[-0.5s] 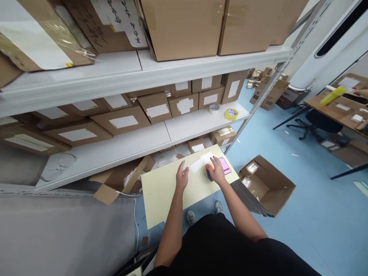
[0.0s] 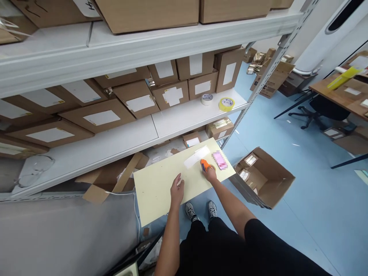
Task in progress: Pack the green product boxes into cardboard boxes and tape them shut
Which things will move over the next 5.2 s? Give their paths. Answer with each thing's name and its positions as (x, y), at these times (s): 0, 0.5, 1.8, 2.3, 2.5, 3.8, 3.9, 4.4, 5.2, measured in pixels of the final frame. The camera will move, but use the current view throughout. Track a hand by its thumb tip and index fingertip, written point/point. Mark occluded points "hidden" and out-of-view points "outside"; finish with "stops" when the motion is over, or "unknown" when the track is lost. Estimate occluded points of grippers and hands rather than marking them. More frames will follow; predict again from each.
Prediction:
orange and blue tape dispenser: (205, 166) hidden (180, 173) (180, 166) (185, 162) (186, 119) (188, 118) (193, 117) (193, 117)
left hand: (183, 179)/(181, 174) (191, 185)/(188, 180) (163, 177)/(168, 179) (163, 165)/(166, 166) (168, 157)/(171, 160) (159, 164)/(156, 157) (161, 166)/(157, 160) (156, 198)/(149, 192) outside

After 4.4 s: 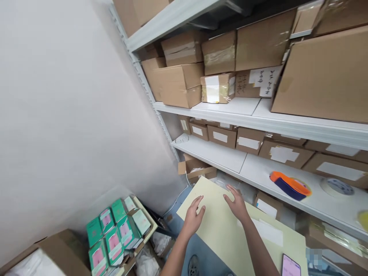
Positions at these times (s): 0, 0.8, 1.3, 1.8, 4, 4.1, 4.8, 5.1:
green product box: (126, 232) (126, 232) (126, 232) (132, 231) (214, 210) stops
left hand: (205, 206)/(205, 196) (107, 244)/(109, 235) (119, 247)/(119, 240) (131, 237)/(131, 233) (209, 212)/(212, 201) (207, 211)/(213, 199) (213, 201)/(217, 199) (211, 196)/(213, 190)
right hand: (225, 194)/(225, 186) (133, 229)/(137, 220) (122, 234)/(128, 222) (130, 234)/(131, 228) (212, 215)/(218, 212) (212, 216)/(220, 209) (211, 213)/(219, 205) (212, 212)/(217, 205)

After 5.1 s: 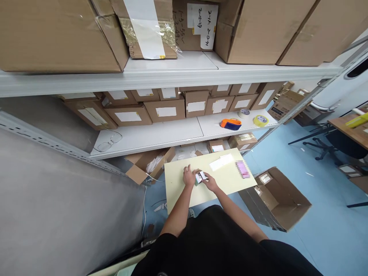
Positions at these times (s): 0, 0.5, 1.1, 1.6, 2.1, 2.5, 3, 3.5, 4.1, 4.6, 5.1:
pink tumbler: hidden (199, 177) (200, 177) (202, 174) (210, 165) (217, 173) (233, 168) (238, 171) (228, 164) (215, 164) (206, 171)
left hand: (194, 170)/(191, 166) (195, 177)/(197, 170) (199, 185)/(198, 172) (200, 185)/(198, 173) (198, 189)/(190, 171) (222, 171)/(211, 158) (238, 166)/(219, 149) (245, 165)/(224, 150) (234, 162)/(210, 147) (219, 161)/(197, 146) (205, 169)/(203, 158)
right hand: (202, 180)/(201, 172) (207, 176)/(206, 169) (201, 181)/(201, 175) (203, 175)/(205, 169) (214, 159)/(216, 152) (217, 166)/(217, 156) (237, 184)/(234, 156) (244, 189)/(238, 160) (233, 182)/(232, 154) (218, 177)/(218, 154) (208, 178)/(206, 169)

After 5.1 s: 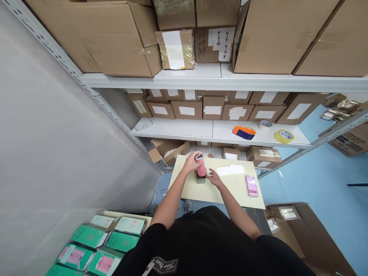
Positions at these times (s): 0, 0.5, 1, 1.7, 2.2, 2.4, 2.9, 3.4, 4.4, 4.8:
orange and blue tape dispenser: (244, 133) (244, 133) (244, 133) (244, 133) (244, 133) (244, 133) (244, 133) (244, 133) (241, 129) (230, 134)
green product box: (201, 177) (201, 177) (200, 172) (199, 175) (200, 174) (200, 173) (184, 161) (178, 154) (180, 157) (180, 157)
left hand: (200, 164)/(202, 154) (202, 175)/(205, 168) (196, 169)/(195, 167) (198, 177)/(200, 172) (199, 177)/(201, 173) (199, 175)/(200, 172) (182, 160)/(182, 156) (178, 154)/(179, 149) (211, 165)/(210, 158) (202, 169)/(201, 164)
right hand: (205, 176)/(207, 169) (205, 173)/(206, 177) unknown

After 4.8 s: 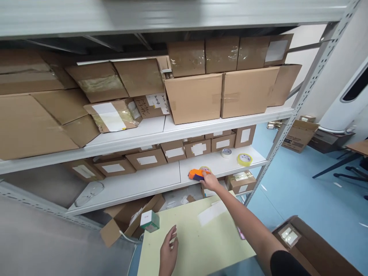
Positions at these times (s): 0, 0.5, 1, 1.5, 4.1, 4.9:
orange and blue tape dispenser: (198, 175) (212, 226) (225, 238) (229, 241) stops
left hand: (178, 237)/(176, 227) (165, 248)/(167, 237) (164, 269)/(165, 258) outside unknown
right hand: (201, 181)/(201, 173) (213, 236)/(211, 229) (223, 244)/(224, 237) outside/(175, 267) unknown

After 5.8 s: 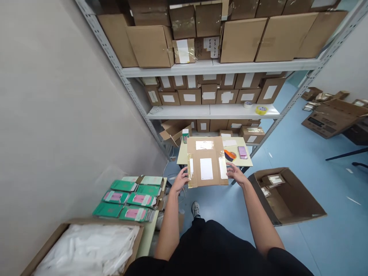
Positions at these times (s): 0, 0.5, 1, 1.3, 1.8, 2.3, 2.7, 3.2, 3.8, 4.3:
foldable cardboard box with white labels: (206, 163) (200, 146) (203, 146) (206, 142) (209, 142) (201, 141) stops
left hand: (190, 179)/(188, 168) (186, 150)/(186, 146) (198, 148)/(198, 145) (207, 144)/(200, 141) (202, 131)/(196, 129) (194, 139)/(192, 137) (193, 143)/(192, 141) stops
right hand: (226, 175)/(224, 164) (214, 157)/(214, 152) (209, 159)/(208, 153) (209, 155)/(208, 148) (217, 149)/(214, 146) unknown

